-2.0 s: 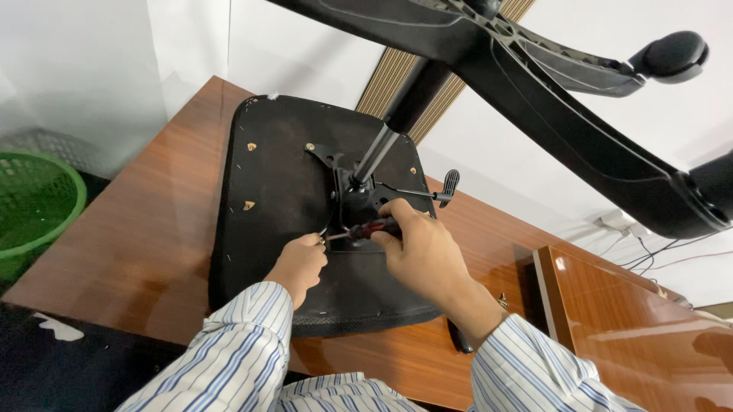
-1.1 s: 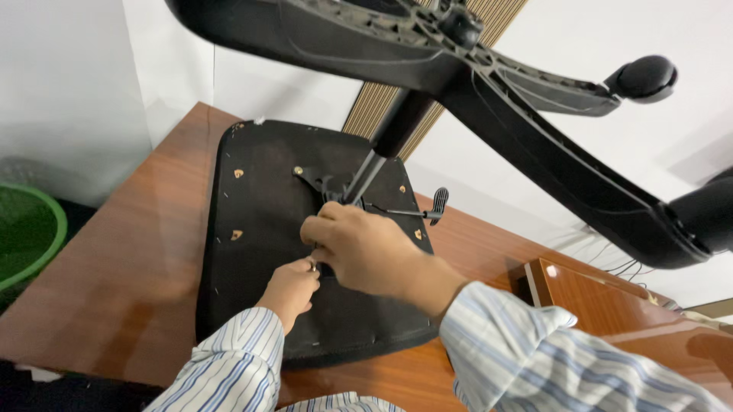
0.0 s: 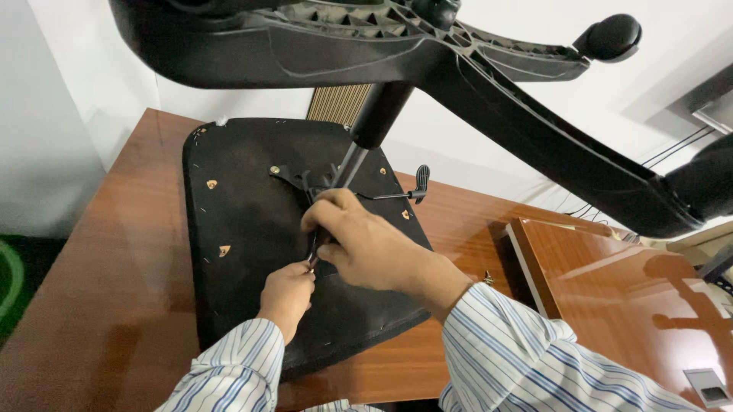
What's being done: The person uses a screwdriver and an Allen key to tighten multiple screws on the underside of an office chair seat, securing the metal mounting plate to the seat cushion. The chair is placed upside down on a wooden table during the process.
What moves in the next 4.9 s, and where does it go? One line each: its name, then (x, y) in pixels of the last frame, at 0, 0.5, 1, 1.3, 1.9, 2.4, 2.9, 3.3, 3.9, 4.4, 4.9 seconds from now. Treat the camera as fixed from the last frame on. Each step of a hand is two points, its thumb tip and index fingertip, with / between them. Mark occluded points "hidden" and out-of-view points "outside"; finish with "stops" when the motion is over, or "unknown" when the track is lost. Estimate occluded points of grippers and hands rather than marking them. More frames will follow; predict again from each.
red and black handled screwdriver: (318, 240) (312, 256) (319, 246) (331, 242) (324, 248) (325, 241) (328, 234) (332, 232) (335, 228) (332, 240) hidden
brass screw: (309, 268) (314, 272) (312, 263) (319, 255) hidden hidden hidden hidden hidden hidden hidden
left hand: (311, 277)/(314, 268) (312, 281)/(316, 271) (319, 291)/(309, 261) (319, 292)/(311, 267) (323, 265)/(306, 247) (336, 241)/(325, 232) (342, 238)/(324, 235) (343, 243)/(327, 228) (339, 243)/(332, 233) (340, 249)/(335, 236) (329, 245)/(332, 247)
right hand: (311, 251)/(298, 225) (309, 252)/(300, 241) (325, 230)/(341, 217) (338, 229)/(351, 218) (324, 236)/(341, 212) (314, 228)/(338, 226) (325, 230)/(350, 232) (326, 229)/(354, 227) (328, 243)/(334, 217) (328, 236)/(353, 232) (324, 243)/(338, 232)

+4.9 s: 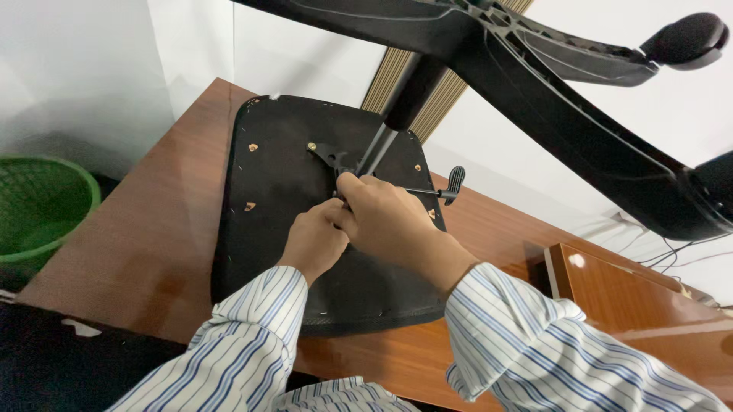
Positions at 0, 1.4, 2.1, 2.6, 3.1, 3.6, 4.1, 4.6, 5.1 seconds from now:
red and black handled screwdriver: hidden (325, 220) (322, 217) (306, 235) (323, 224) (311, 224) (302, 215) (331, 213) (321, 204)
left hand: (344, 221)/(346, 225) (299, 280)/(316, 241) (305, 274)/(318, 245) (306, 275)/(318, 245) (320, 246)/(293, 241) (306, 272)/(318, 249) (325, 271)/(316, 259) (317, 268)/(312, 263) (308, 272)/(311, 249)
right hand: (336, 213)/(352, 206) (328, 209)/(355, 200) (327, 215)/(333, 197) (310, 239)/(306, 230) (324, 220)/(336, 209) (310, 218)/(301, 198) (296, 221)/(286, 211) (331, 217)/(336, 202) (317, 206)/(304, 176)

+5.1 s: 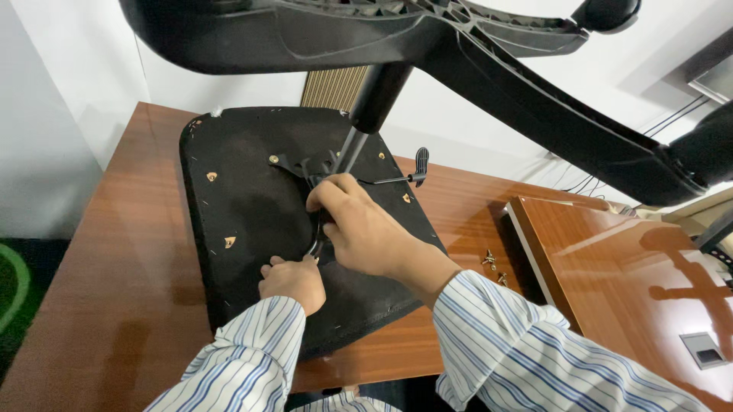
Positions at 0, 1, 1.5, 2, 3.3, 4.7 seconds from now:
red and black handled screwdriver: (324, 225) (315, 245) (317, 232) (319, 230) (342, 215) (328, 230)
left hand: (310, 286)/(305, 262) (308, 289)/(304, 274) (302, 294)/(308, 266) (307, 299)/(312, 263) (311, 274)/(303, 267) (304, 303)/(302, 261)
right hand: (320, 228)/(301, 202) (304, 234)/(321, 220) (313, 233)/(321, 212) (314, 229)/(316, 212) (343, 222)/(344, 204) (323, 233)/(317, 209)

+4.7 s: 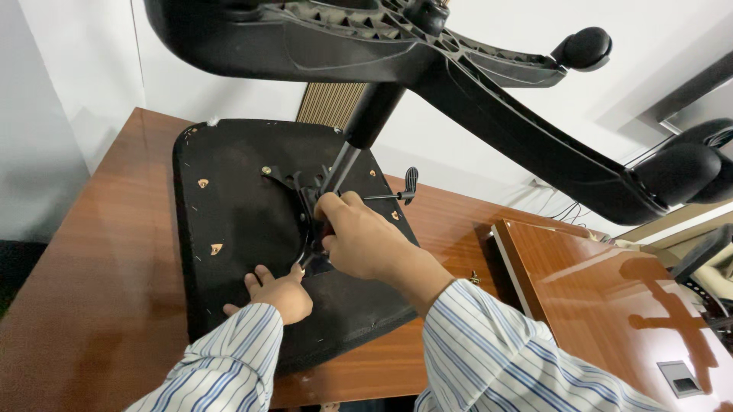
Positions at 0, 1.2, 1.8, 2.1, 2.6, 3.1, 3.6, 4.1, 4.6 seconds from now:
left hand: (293, 308)/(293, 266) (295, 299)/(296, 265) (293, 301)/(292, 262) (296, 303)/(291, 265) (295, 301)/(292, 264) (295, 298)/(291, 267) (295, 292)/(298, 269) (296, 297)/(299, 266) (290, 300)/(303, 268)
right hand: (318, 236)/(314, 213) (322, 230)/(329, 216) (323, 248)/(326, 218) (326, 246)/(312, 212) (326, 239)/(338, 223) (318, 236)/(309, 213) (318, 230)/(333, 224) (329, 230)/(323, 214) (315, 239)/(313, 221)

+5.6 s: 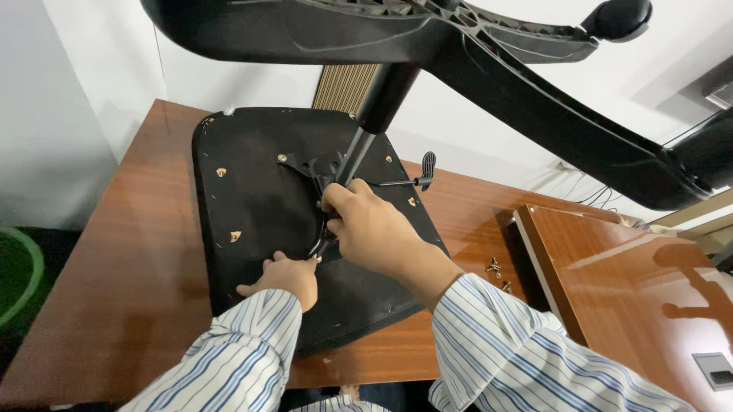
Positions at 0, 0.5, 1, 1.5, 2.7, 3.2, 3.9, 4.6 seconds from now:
red and black handled screwdriver: (328, 228) (321, 244) (334, 229) (329, 231) hidden (327, 227) (332, 214) (330, 225)
left hand: (310, 271)/(309, 263) (307, 292)/(319, 259) (297, 307)/(313, 254) (341, 247)/(323, 236) (342, 216)/(338, 211) (339, 228)/(325, 215) (333, 232)/(330, 227) (338, 236)/(332, 222)
right hand: (331, 225)/(326, 210) (316, 230)/(320, 213) (343, 235)/(331, 212) (330, 223)/(343, 202) (336, 217)/(330, 208) (326, 219)/(330, 203) (325, 223)/(345, 212) (331, 228)/(333, 214)

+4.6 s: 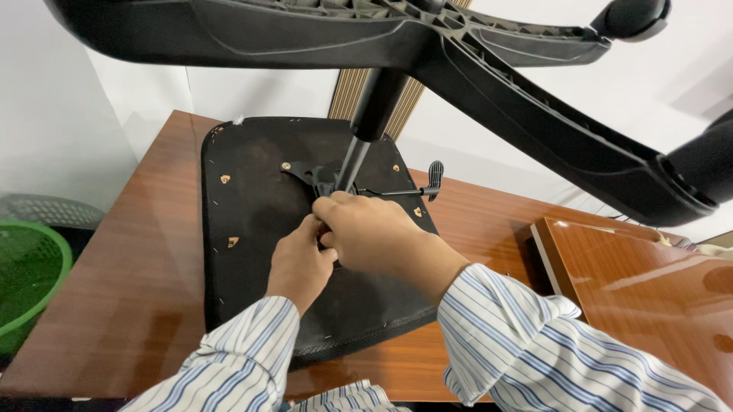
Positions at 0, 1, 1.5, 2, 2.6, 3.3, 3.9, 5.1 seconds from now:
left hand: (334, 248)/(328, 233) (341, 247)/(337, 235) (336, 247)/(327, 236) (336, 245)/(332, 235) (334, 241)/(327, 229) (307, 242)/(321, 230) (342, 243)/(329, 218) (338, 254)/(326, 230)
right hand: (319, 240)/(323, 226) (339, 235)/(347, 222) (333, 240)/(332, 225) (324, 236)/(330, 222) (318, 226)/(335, 218) (326, 226)/(359, 234) (324, 227)/(342, 226) (324, 226)/(350, 222)

